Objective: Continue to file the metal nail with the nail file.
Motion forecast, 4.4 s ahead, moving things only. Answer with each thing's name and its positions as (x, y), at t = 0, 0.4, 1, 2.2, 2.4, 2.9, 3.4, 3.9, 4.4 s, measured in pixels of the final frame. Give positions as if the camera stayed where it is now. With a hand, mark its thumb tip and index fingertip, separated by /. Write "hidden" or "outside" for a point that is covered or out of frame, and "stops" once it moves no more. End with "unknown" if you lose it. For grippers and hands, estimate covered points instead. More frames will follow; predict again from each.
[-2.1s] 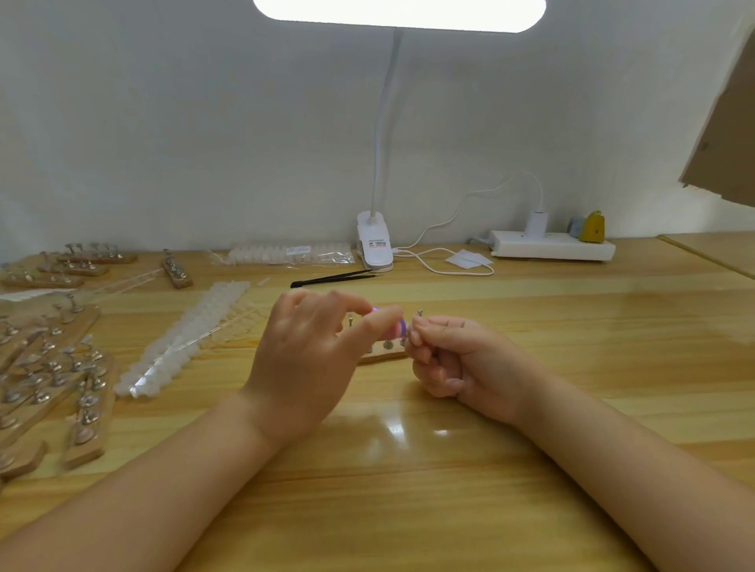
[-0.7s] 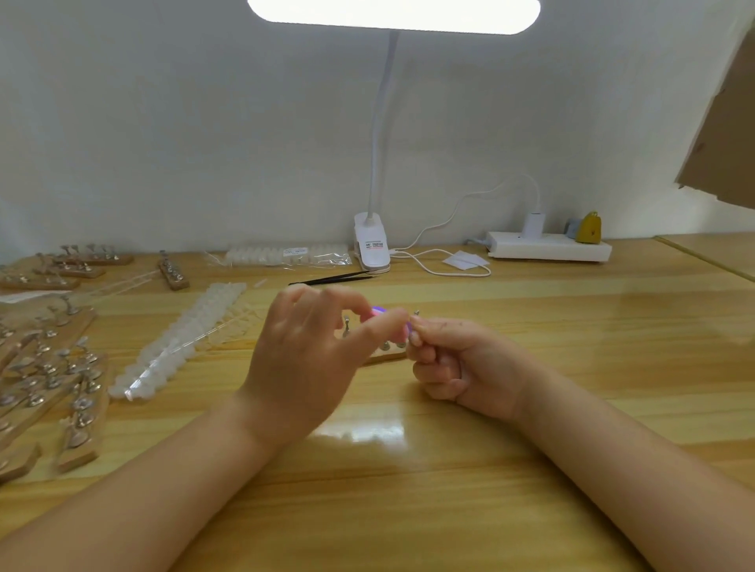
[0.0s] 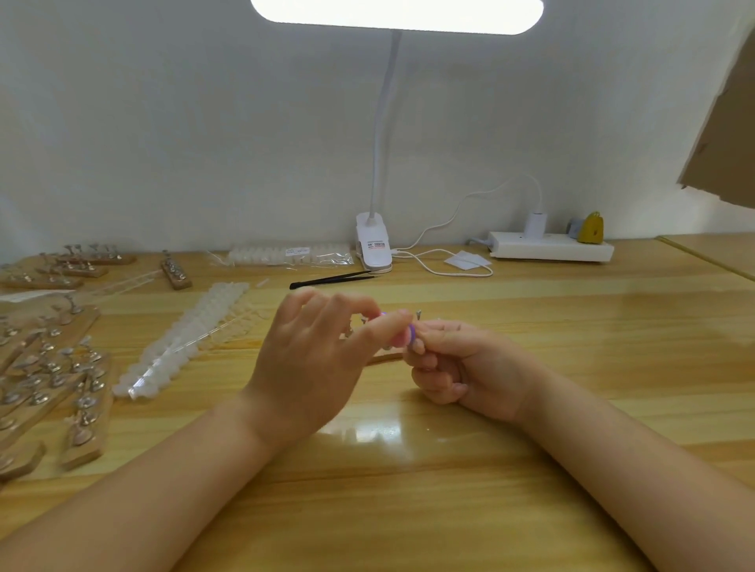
pink and purple nail buffer: (401, 334) (416, 344) (394, 331) (418, 350) (381, 319) (417, 349) (377, 316) (390, 336) (385, 384)
left hand: (368, 319)/(404, 305) (378, 318)/(415, 310) (355, 314)/(399, 302) (400, 331)/(438, 333) (366, 306)/(407, 301) (406, 332)/(440, 330) (363, 307)/(400, 300) (372, 338)/(388, 317) (412, 354)/(412, 330)
right hand: (409, 334)/(416, 351) (407, 336)/(410, 352) (406, 332)/(414, 352) (398, 331)/(407, 352) (410, 326)/(419, 340) (409, 330)/(416, 346) (408, 335)/(416, 338) (413, 312)/(430, 340) (401, 329)/(406, 354)

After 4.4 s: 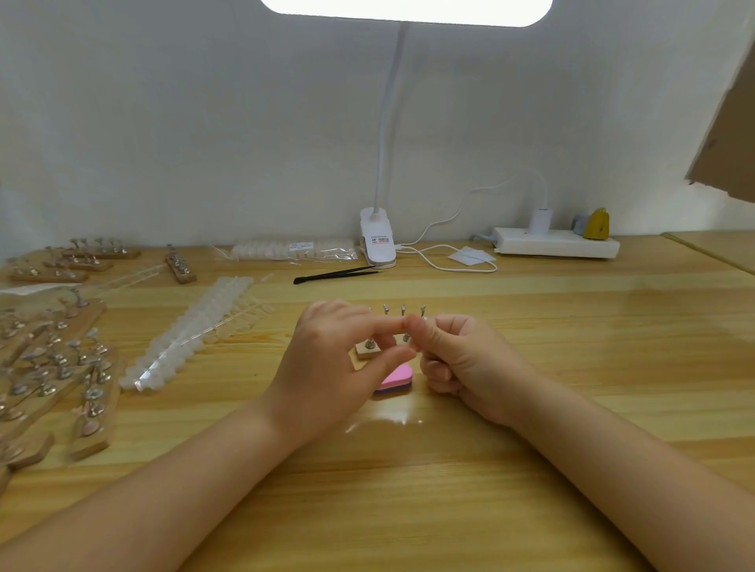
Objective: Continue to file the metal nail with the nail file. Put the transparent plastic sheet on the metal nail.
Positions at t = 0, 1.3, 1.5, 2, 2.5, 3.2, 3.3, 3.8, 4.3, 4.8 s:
clear plastic nail tip: hidden hidden hidden (417, 325) (394, 327) (394, 329) (394, 330) (395, 332) (415, 328) (418, 329)
left hand: (417, 348)/(417, 325) (371, 324)/(367, 321) (381, 334)/(380, 327) (382, 333)/(377, 325) (396, 332)/(386, 325) (397, 336)/(390, 330) (398, 336)/(392, 331) (397, 339)/(393, 331) (371, 316)/(378, 306) (320, 319)/(272, 343)
right hand: (406, 324)/(410, 349) (417, 331)/(409, 326) (416, 330)/(418, 337) (417, 327)/(415, 328) (401, 337)/(394, 330) (401, 337)/(391, 334) (405, 336)/(395, 334) (408, 337)/(398, 337) (410, 332)/(408, 337) (413, 334)/(420, 340)

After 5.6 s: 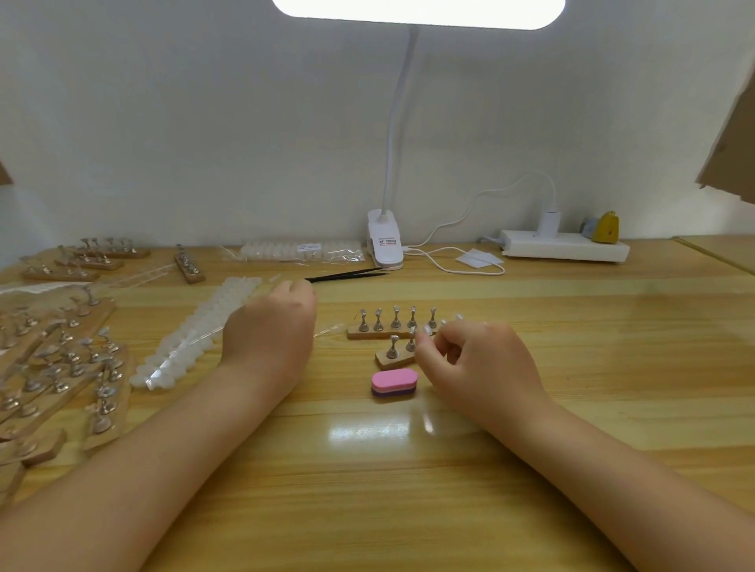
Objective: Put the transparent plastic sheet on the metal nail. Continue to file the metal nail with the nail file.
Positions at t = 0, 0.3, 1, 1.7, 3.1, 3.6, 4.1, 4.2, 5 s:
pink and purple nail buffer: (394, 381) (394, 381) (394, 381) (394, 381) (394, 381) (396, 378) (433, 348) (423, 342) (402, 325)
clear plastic strip of nail tips: (329, 330) (335, 334) (361, 321) (396, 304) hidden hidden hidden hidden hidden
left hand: (288, 307)/(295, 308) (332, 326)/(315, 332) (390, 312)/(389, 325) (397, 331)/(387, 291) (357, 308)/(354, 305) (425, 381)/(396, 377) (437, 339)/(441, 337) (430, 325)/(424, 336) (392, 320)/(398, 314)
right hand: (416, 334)/(436, 372) (407, 343)/(431, 377) (400, 327)/(394, 341) (414, 312)/(403, 330) (416, 322)/(406, 329) (425, 314)/(423, 330) (420, 318)/(428, 340) (420, 321)/(431, 339) (414, 326)/(424, 338)

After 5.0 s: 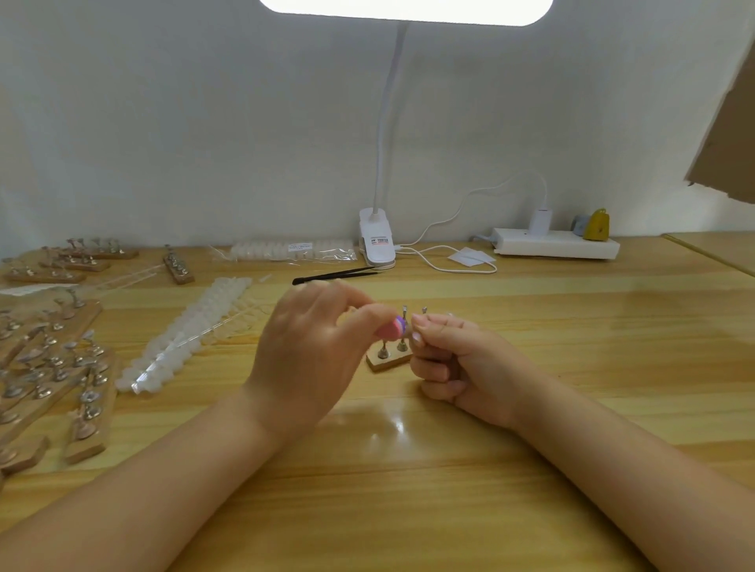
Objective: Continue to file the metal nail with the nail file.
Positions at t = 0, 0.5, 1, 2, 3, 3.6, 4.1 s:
pink and purple nail buffer: (393, 326) (414, 336) (409, 337) (391, 385) (401, 414) stops
clear plastic nail tip: (410, 323) hidden hidden (421, 322) (405, 331) (405, 335) (395, 331)
left hand: (382, 320)/(388, 314) (398, 319)/(413, 322) (397, 324)/(406, 324) (397, 389)/(397, 372) (380, 329)/(362, 316) (394, 342)/(377, 327) (407, 338)/(393, 318)
right hand: (404, 327)/(414, 339) (411, 324)/(420, 337) (405, 327)/(414, 340) (424, 301)/(421, 326) (405, 326)/(408, 348) (401, 333)/(404, 339) (396, 340)/(396, 337)

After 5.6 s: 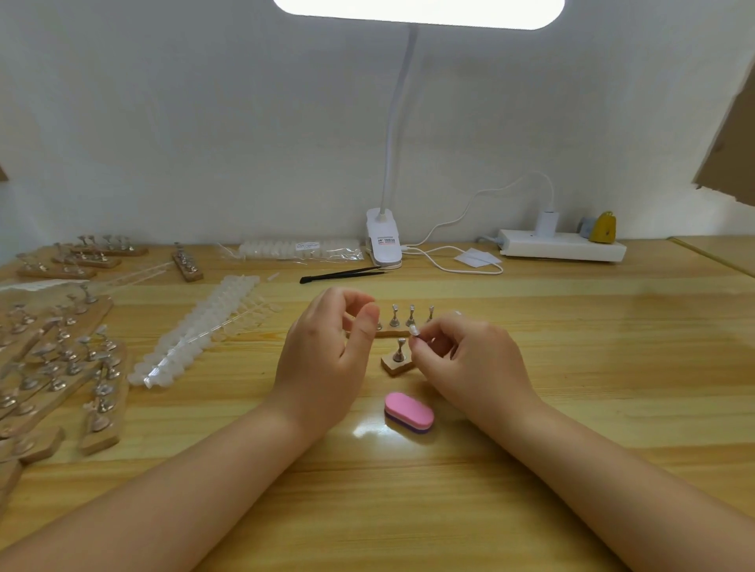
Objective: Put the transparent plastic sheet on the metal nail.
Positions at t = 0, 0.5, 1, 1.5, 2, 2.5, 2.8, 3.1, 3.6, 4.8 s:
clear plastic nail tip: hidden hidden hidden (398, 336) (402, 334) (399, 338) (398, 337) (401, 336) (400, 333) (430, 311)
clear plastic strip of nail tips: hidden (327, 359) (327, 331) (376, 329) (381, 331) (387, 333) hidden hidden hidden hidden
left hand: (374, 304)/(374, 302) (314, 312)/(290, 339) (328, 330)/(311, 314) (386, 341)/(397, 328) (397, 330)/(393, 335) (393, 329)/(394, 339) (389, 321)/(387, 337) (362, 315)/(358, 328) (348, 323)/(340, 304) (424, 418)/(433, 395)
right hand: (409, 338)/(410, 345) (412, 342)/(421, 355) (406, 353)/(403, 362) (402, 330)/(399, 345) (400, 335)/(400, 349) (399, 338)/(397, 349) (396, 340)/(395, 350) (402, 336)/(402, 348) (401, 333)/(400, 337) (420, 314)/(425, 335)

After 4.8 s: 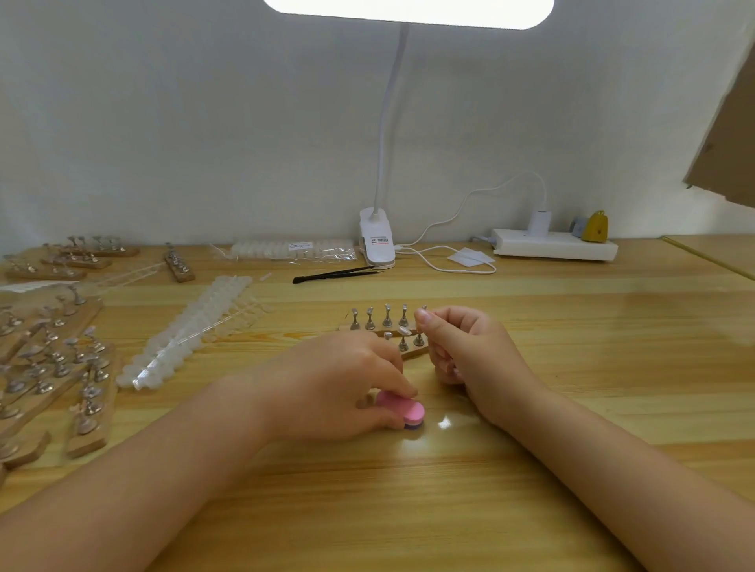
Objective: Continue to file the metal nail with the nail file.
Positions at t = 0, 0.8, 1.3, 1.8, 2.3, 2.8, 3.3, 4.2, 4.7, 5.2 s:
pink and purple nail buffer: (401, 408) (425, 347) (395, 328) (427, 343) (411, 333) (403, 333) (416, 339) (400, 337) (401, 322) (404, 329)
clear plastic nail tip: (421, 310) (416, 319) (413, 325) hidden hidden hidden hidden hidden hidden hidden
left hand: (415, 417)/(425, 395) (424, 357)/(428, 353) (399, 343)/(408, 329) (415, 344)/(427, 329) (398, 334)/(408, 325) (398, 326)/(396, 324) (412, 329)/(409, 326) (403, 336)/(396, 320) (401, 328)/(398, 304) (408, 324)/(402, 315)

